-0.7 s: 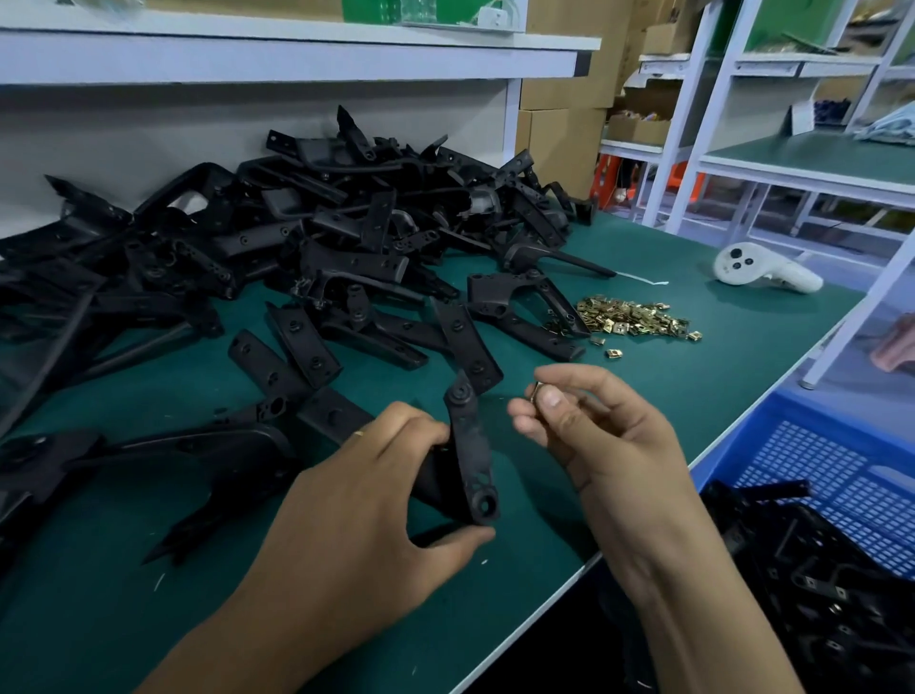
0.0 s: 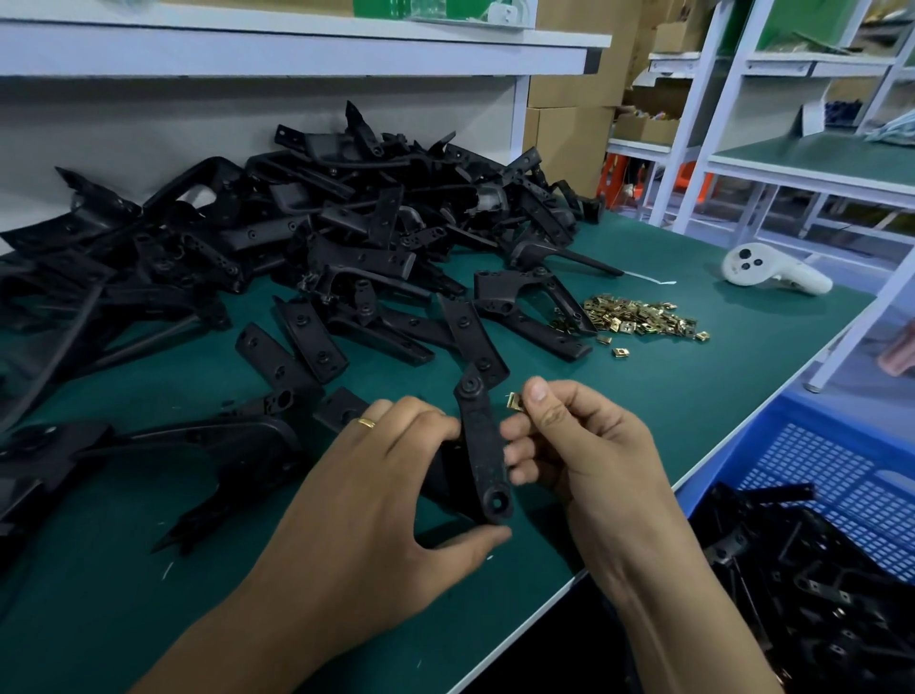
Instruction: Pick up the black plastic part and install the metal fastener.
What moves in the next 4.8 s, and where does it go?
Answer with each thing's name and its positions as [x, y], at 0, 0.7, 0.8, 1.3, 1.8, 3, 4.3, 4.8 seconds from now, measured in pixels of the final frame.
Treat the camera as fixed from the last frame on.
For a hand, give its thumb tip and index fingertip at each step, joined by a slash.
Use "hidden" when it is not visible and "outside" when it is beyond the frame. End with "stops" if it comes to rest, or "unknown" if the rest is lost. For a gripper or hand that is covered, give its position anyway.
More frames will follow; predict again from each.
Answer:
black plastic bracket: [472, 452] [480, 459] [479, 457] [478, 455] [480, 461] [473, 457] [439, 414] [479, 411]
brass clip fastener: [515, 402] [508, 422] [508, 421] [507, 423] [505, 429] [477, 417] [438, 377] [489, 376]
brass clip fastener: hidden hidden hidden hidden hidden hidden [464, 428] [498, 435]
left hand: [513, 537]/[469, 444] [497, 533]/[469, 442] [498, 533]/[470, 439] [500, 532]/[469, 444] [502, 540]/[471, 449] [522, 528]/[478, 454] [472, 477]/[421, 415] [494, 472]/[443, 376]
right hand: [526, 388]/[514, 408] [509, 395]/[512, 444] [510, 393]/[521, 444] [510, 394]/[527, 444] [510, 397]/[534, 452] [578, 398]/[577, 392] [496, 447]/[480, 417] [505, 419]/[495, 404]

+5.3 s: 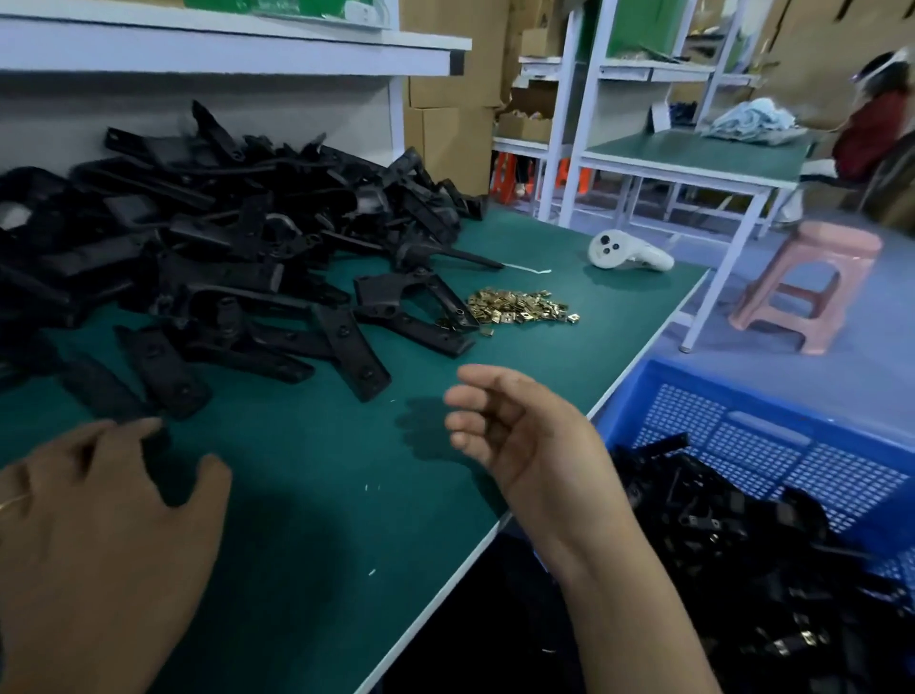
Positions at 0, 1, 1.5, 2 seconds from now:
black plastic bracket: [349, 348] [337, 339] [221, 428] [388, 455]
black angled plastic bracket: [114, 403] [44, 421] stops
left hand: [225, 493]/[172, 450] [271, 469]/[283, 424] [288, 420]/[235, 297] [364, 543]/[396, 509]
right hand: [497, 383]/[456, 380] [354, 398]/[352, 361] [349, 490]/[336, 486] [490, 340]/[482, 336]

